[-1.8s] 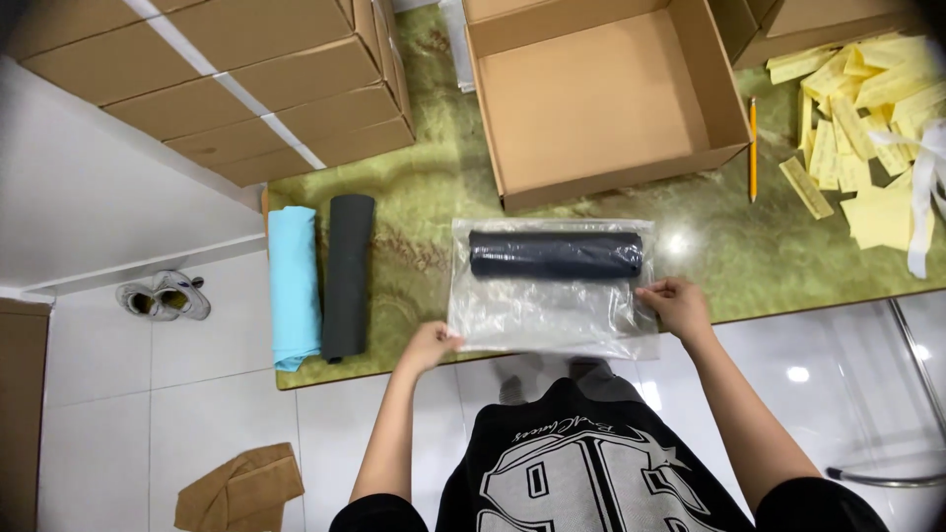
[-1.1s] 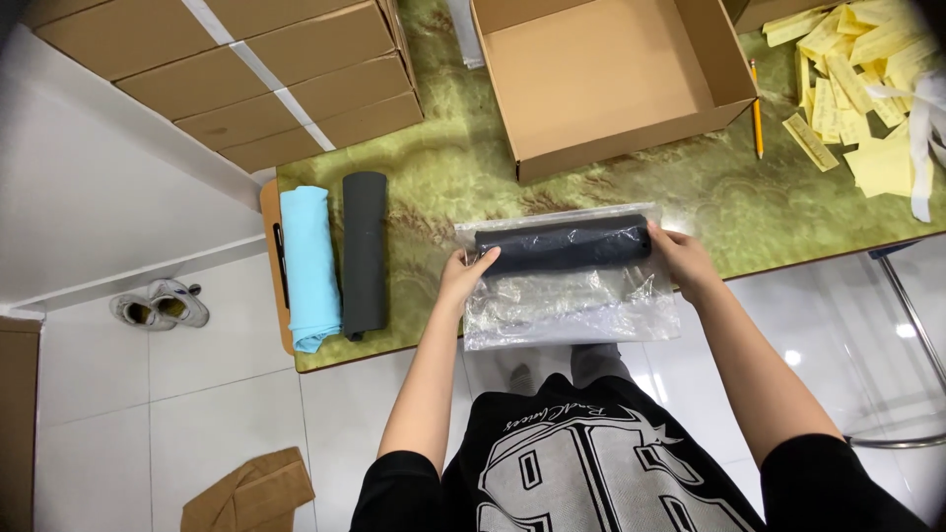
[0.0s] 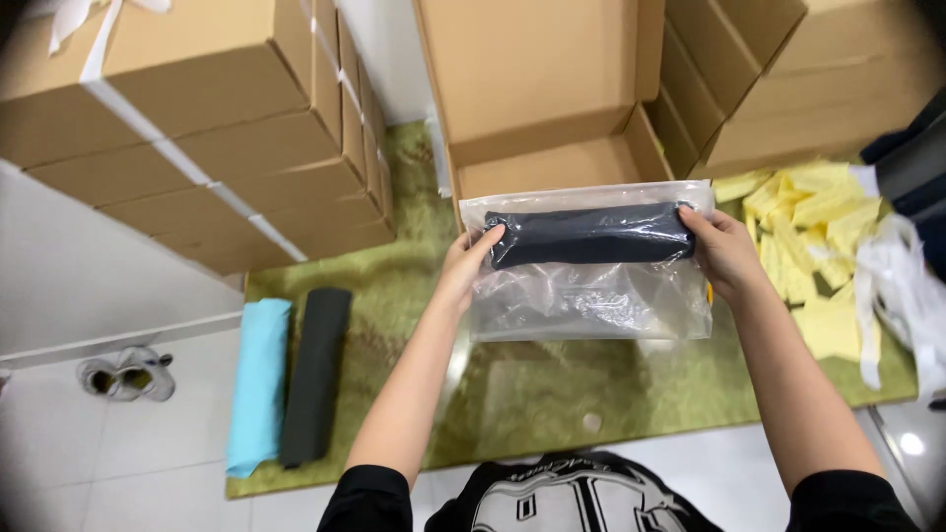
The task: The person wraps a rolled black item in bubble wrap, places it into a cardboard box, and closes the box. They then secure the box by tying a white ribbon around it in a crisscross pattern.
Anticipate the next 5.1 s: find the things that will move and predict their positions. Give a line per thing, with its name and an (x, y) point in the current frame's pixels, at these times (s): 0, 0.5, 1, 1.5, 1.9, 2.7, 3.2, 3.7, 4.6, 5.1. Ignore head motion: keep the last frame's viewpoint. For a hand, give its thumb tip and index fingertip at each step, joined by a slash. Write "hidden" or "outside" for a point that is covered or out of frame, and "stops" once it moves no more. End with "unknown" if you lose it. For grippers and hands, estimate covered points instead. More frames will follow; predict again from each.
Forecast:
rolled black item in clear plastic bag: (590, 250) (573, 202) (571, 211) (559, 225) (559, 225) hidden hidden hidden hidden hidden
cardboard box with hinged lid: (550, 148) (550, 148) (550, 148) (560, 167) (553, 177) (572, 239) (565, 244) (568, 249) (582, 181) (587, 151)
left hand: (506, 226)/(490, 227) (506, 169)/(492, 182) (504, 199)/(492, 185) (472, 284)/(471, 254) (457, 288)/(463, 267) (437, 320)/(446, 302) (469, 309)/(451, 305) (466, 281)/(455, 287) (416, 209)/(437, 195) (409, 167)/(409, 164)
right hand: (680, 208)/(683, 218) (640, 138)/(647, 141) (662, 65)/(655, 57) (677, 42)/(661, 51) (712, 122)/(682, 115) (721, 303)/(724, 290) (704, 312)/(708, 308) (697, 249)/(677, 254) (774, 148)/(711, 146) (792, 92)/(727, 87)

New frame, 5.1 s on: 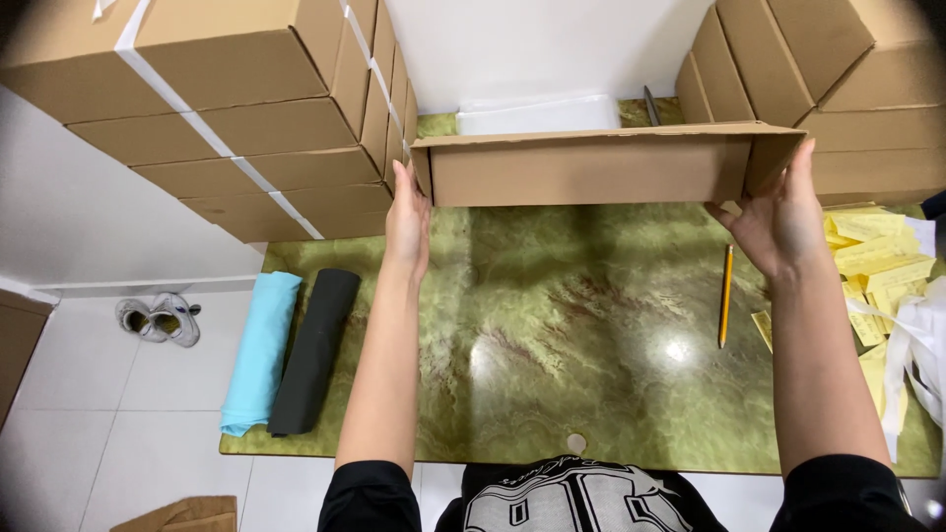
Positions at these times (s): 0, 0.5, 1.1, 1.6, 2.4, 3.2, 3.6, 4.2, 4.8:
cardboard box with hinged lid: (594, 168) (595, 161) (589, 138) (585, 187) (570, 270) (565, 304) (559, 310) (569, 310) (569, 310)
left hand: (397, 167)/(407, 161) (401, 155)/(414, 129) (434, 160)/(415, 131) (416, 195)/(423, 190) (440, 298)/(441, 304) (474, 366)/(457, 333) (704, 408)/(707, 390) (845, 449)/(843, 436) (843, 427)/(822, 413)
right hand: (809, 138)/(746, 121) (814, 128)/(767, 99) (761, 154)/(774, 124) (770, 186)/(732, 178) (685, 333)/(680, 322) (678, 396)/(692, 389) (784, 432)/(776, 422) (897, 466)/(884, 457) (925, 483)/(903, 475)

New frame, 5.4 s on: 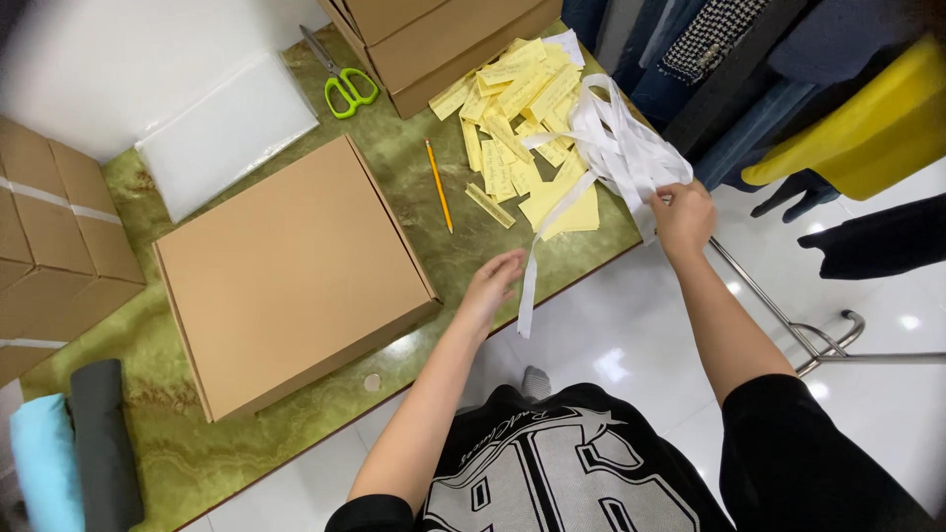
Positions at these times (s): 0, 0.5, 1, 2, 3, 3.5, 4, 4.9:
long white ribbon strip: (639, 174) (587, 182) (552, 241) (390, 393) outside outside outside outside
left hand: (518, 256)/(525, 251) (533, 233)/(542, 231) (539, 255)/(540, 251) (410, 446)/(402, 368) outside outside outside outside/(315, 512)
right hand: (654, 196)/(659, 191) (565, 227)/(566, 223) (584, 233)/(558, 238) (368, 444)/(365, 441) outside (372, 492)/(373, 480) (436, 438)/(439, 426) (407, 492)/(403, 466)

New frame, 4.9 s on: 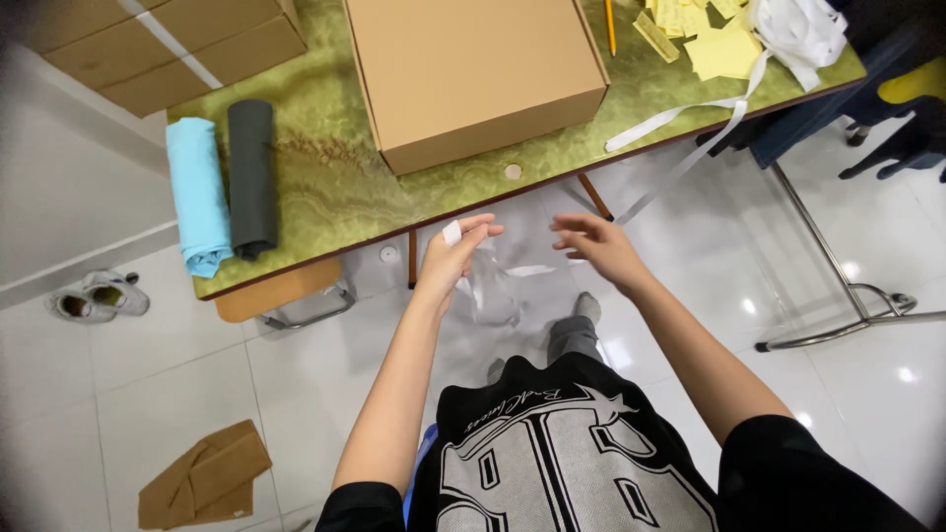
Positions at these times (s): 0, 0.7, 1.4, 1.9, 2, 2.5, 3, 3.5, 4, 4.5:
long white ribbon strip: (488, 276) (585, 183) (687, 132) (713, 114) (714, 114) (692, 135) (618, 109) (504, 179) (432, 215) (454, 175)
left hand: (487, 225)/(491, 215) (590, 149)/(597, 149) (688, 134)/(683, 113) (703, 130)/(701, 122) (705, 128)/(699, 126) (705, 105)/(686, 121) (663, 105)/(664, 120) (503, 184)/(507, 210) (348, 275)/(344, 299) (343, 252)/(348, 267)
right hand: (561, 235)/(555, 219) (717, 125)/(740, 123) (722, 114)/(732, 121) (725, 113)/(736, 93) (724, 115)/(732, 92) (727, 142)/(751, 127) (659, 72)/(615, 106) (522, 160)/(540, 190) (517, 159)/(529, 164) (622, 59)/(623, 57)

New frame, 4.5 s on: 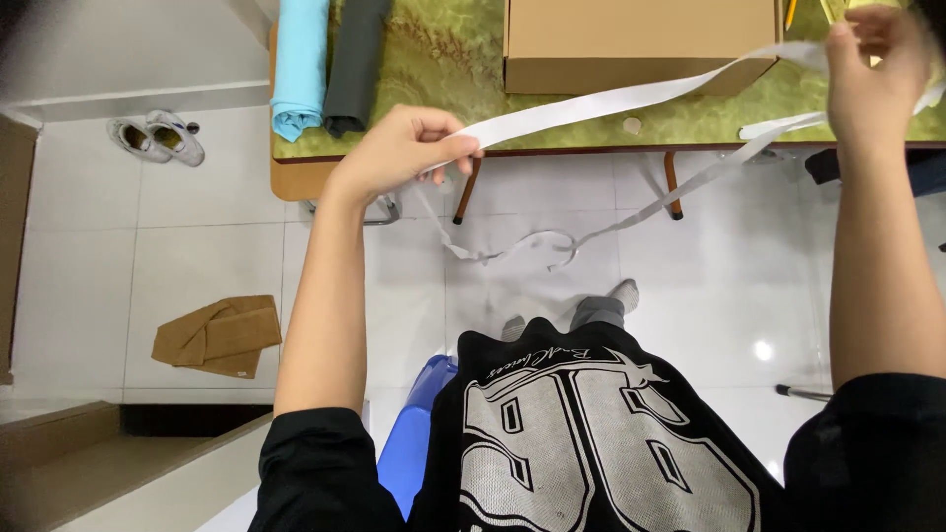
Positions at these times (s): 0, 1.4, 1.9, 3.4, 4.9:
cardboard box with hinged lid: (641, 41) (641, 41) (641, 41) (641, 41) outside
long white ribbon strip: (606, 103) (613, 180) (645, 153) outside (486, 11)
left hand: (478, 146)/(476, 164) (618, 175)/(607, 189) (541, 169)/(530, 184) outside outside
right hand: (840, 26)/(844, 24) (620, 143)/(612, 184) (759, 128)/(767, 136) outside/(779, 2) outside

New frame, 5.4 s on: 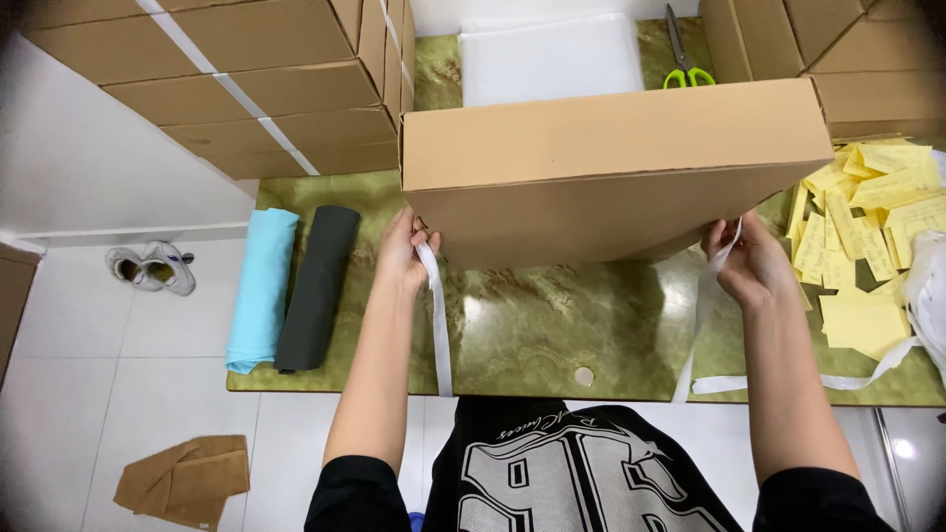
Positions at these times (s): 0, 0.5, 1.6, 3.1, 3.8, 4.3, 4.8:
long white ribbon strip: (436, 288) (653, 269) (588, 272) (584, 267) (573, 273) (581, 270) (599, 257)
left hand: (409, 206)/(414, 215) (408, 233)/(427, 244) (589, 256)/(588, 262) (596, 253)/(595, 276) (564, 288)/(564, 272) (621, 160)/(645, 156) outside
right hand: (739, 202)/(735, 201) (685, 230)/(668, 239) (594, 264)/(589, 275) (585, 277)/(592, 262) (581, 268)/(588, 276) (587, 269)/(602, 285) (594, 273)/(625, 292)

